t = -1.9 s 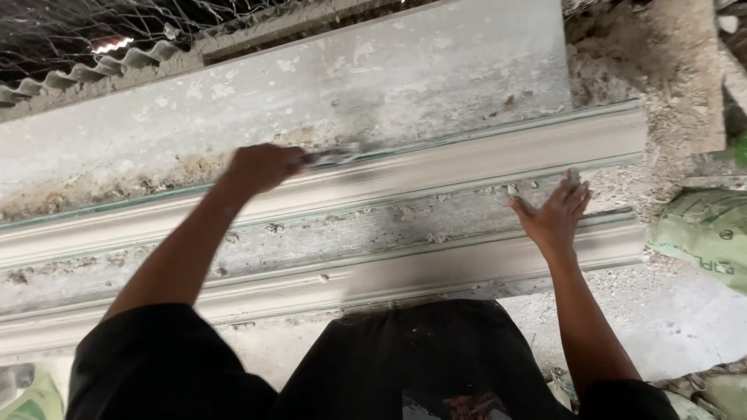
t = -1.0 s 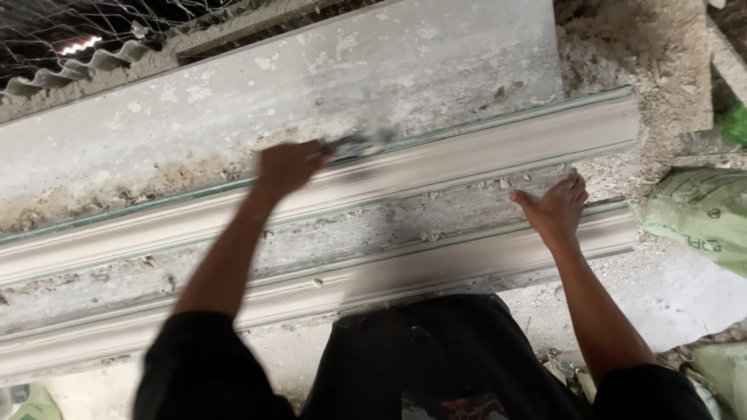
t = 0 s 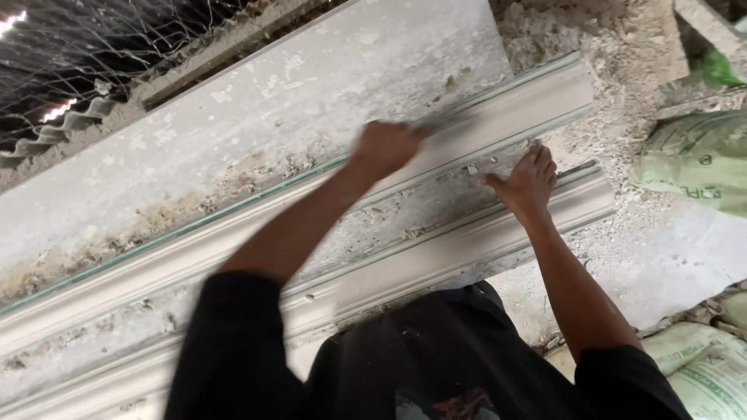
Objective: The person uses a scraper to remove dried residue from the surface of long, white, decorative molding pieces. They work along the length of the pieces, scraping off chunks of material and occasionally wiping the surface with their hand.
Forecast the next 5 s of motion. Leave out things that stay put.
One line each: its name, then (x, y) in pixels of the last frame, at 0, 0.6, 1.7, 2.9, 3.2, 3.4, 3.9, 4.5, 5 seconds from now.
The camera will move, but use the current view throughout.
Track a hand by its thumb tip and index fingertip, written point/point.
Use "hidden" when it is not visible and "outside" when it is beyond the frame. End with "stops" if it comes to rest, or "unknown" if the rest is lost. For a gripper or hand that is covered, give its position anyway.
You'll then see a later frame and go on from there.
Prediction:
metal scraper with purple handle: (430, 127) (344, 173) (379, 132) (442, 47) (459, 26) (436, 36) (434, 49) (426, 113) (492, 58)
left hand: (406, 143)/(433, 123) (314, 190)/(335, 167) (373, 144)/(373, 131) (557, 4)/(556, 11) (424, 41)/(445, 30) (394, 44)/(397, 43) (429, 59)/(432, 49) (418, 130)/(417, 115) (477, 72)/(482, 60)
right hand: (479, 178)/(542, 143) (482, 175)/(543, 138) (483, 166)/(539, 128) (487, 171)/(542, 126) (482, 172)/(535, 122) (481, 171)/(532, 120) (472, 172)/(518, 121) stops

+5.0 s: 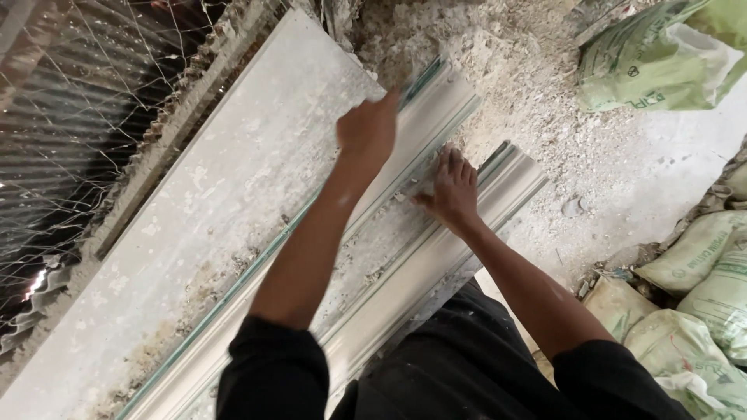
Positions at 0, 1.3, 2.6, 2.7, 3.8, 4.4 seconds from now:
metal scraper with purple handle: (400, 96) (353, 76) (313, 38) (316, 50) outside outside
left hand: (388, 111)/(393, 98) (332, 105)/(344, 79) (295, 64)/(293, 64) (300, 78)/(296, 60) outside outside
right hand: (412, 202)/(448, 145) (409, 204)/(446, 146) (407, 202)/(445, 146) (407, 201)/(443, 143) (294, 349)/(301, 338) outside

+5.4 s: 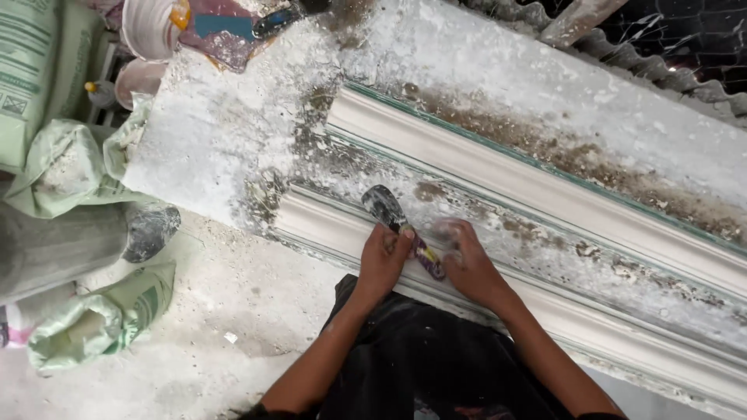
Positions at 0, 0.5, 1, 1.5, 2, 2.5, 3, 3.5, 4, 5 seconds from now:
metal scraper with purple handle: (400, 228) (392, 130) (401, 137) (382, 124) (367, 119) (328, 110) outside outside (391, 48) (408, 80)
left hand: (409, 234)/(402, 240) (364, 134)/(356, 110) (380, 136)/(387, 121) (354, 122)/(358, 111) (344, 118)/(351, 107) (331, 122)/(355, 130) outside outside (374, 47)/(378, 40) (399, 80)/(395, 75)
right hand: (447, 254)/(439, 234) (402, 151)/(402, 129) (413, 153)/(409, 134) (386, 136)/(385, 117) (375, 134)/(373, 113) (336, 143)/(348, 116) (461, 176)/(473, 161) (501, 194)/(519, 187) (499, 188)/(516, 176) (496, 193)/(515, 180)

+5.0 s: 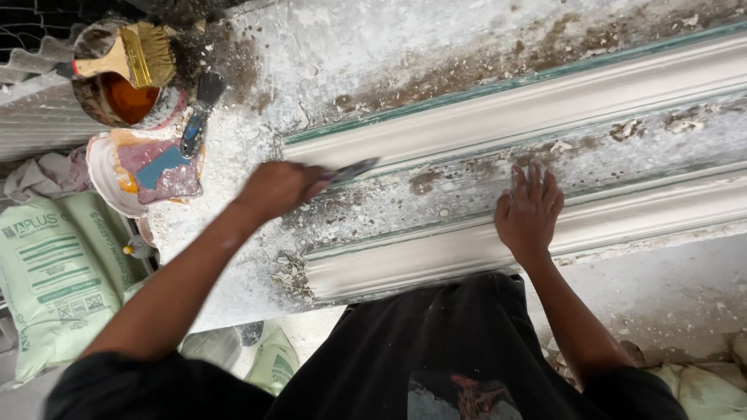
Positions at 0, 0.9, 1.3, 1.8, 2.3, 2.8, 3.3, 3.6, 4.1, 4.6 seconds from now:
metal scraper with purple handle: (338, 174) (362, 176) (357, 187) (383, 178) (416, 170) (369, 166) (495, 137) (376, 161) (628, 108) (405, 173)
left hand: (328, 186)/(326, 175) (351, 179)/(357, 171) (321, 197)/(344, 184) (355, 187)/(375, 170) (387, 181)/(400, 166) (364, 180)/(360, 174) (485, 141)/(471, 140) (367, 171)/(354, 165) (619, 112)/(594, 108) (380, 190)/(392, 172)
right hand: (507, 193)/(519, 166) (543, 186)/(552, 159) (544, 184)/(557, 157) (538, 182)/(553, 155) (532, 179)/(549, 155) (532, 178)/(550, 158) (532, 180)/(548, 156) (537, 182)/(556, 155) (601, 180)/(631, 151) (730, 153)/outside

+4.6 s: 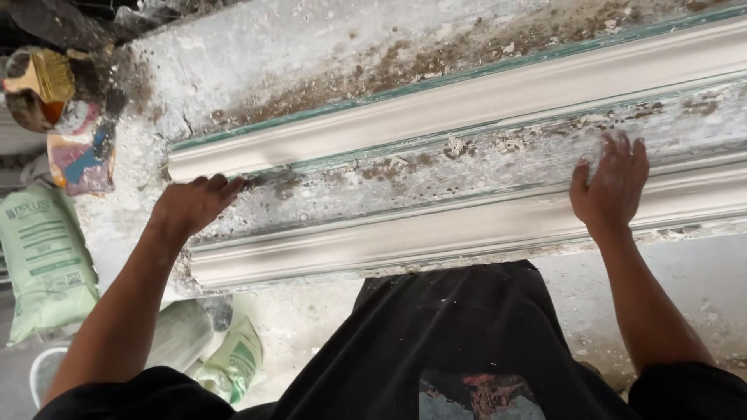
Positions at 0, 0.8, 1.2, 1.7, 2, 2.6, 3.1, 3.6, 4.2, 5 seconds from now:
metal scraper with purple handle: (254, 182) (319, 171) (567, 126) (327, 152) (519, 118) (463, 128) (585, 105) (590, 136) (498, 147) (590, 125)
left hand: (223, 198)/(240, 181) (287, 179)/(319, 165) (531, 141)/(524, 141) (318, 162)/(313, 153) (497, 131)/(484, 128) (456, 136)/(435, 131) (580, 116)/(548, 114) (556, 148)/(590, 129) (463, 158)/(489, 142) (579, 132)/(565, 124)
right hand: (584, 163)/(608, 141) (583, 166)/(603, 143) (579, 169)/(598, 146) (577, 167)/(599, 145) (580, 168)/(601, 146) (579, 167)/(599, 145) (667, 169)/(681, 144) outside outside outside

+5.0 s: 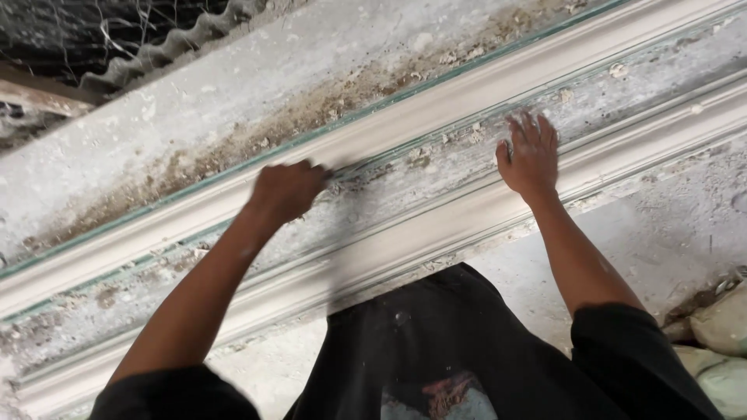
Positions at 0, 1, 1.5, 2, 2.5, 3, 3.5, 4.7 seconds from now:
metal scraper with purple handle: (338, 174) (404, 148) (277, 233) (381, 187) (464, 141) (394, 172) (600, 91) (321, 214)
left hand: (327, 184)/(322, 177) (397, 159)/(399, 148) (241, 248)/(264, 233) (354, 199)/(379, 181) (441, 153)/(456, 139) (364, 188)/(381, 171) (566, 118)/(565, 117) (311, 223)/(312, 213)
right hand: (502, 144)/(509, 119) (397, 215)/(399, 197) (401, 219)/(405, 201) (498, 153)/(510, 143) (551, 141)/(564, 116) (547, 140)/(558, 116) (500, 176)/(520, 148) (590, 132)/(605, 107)

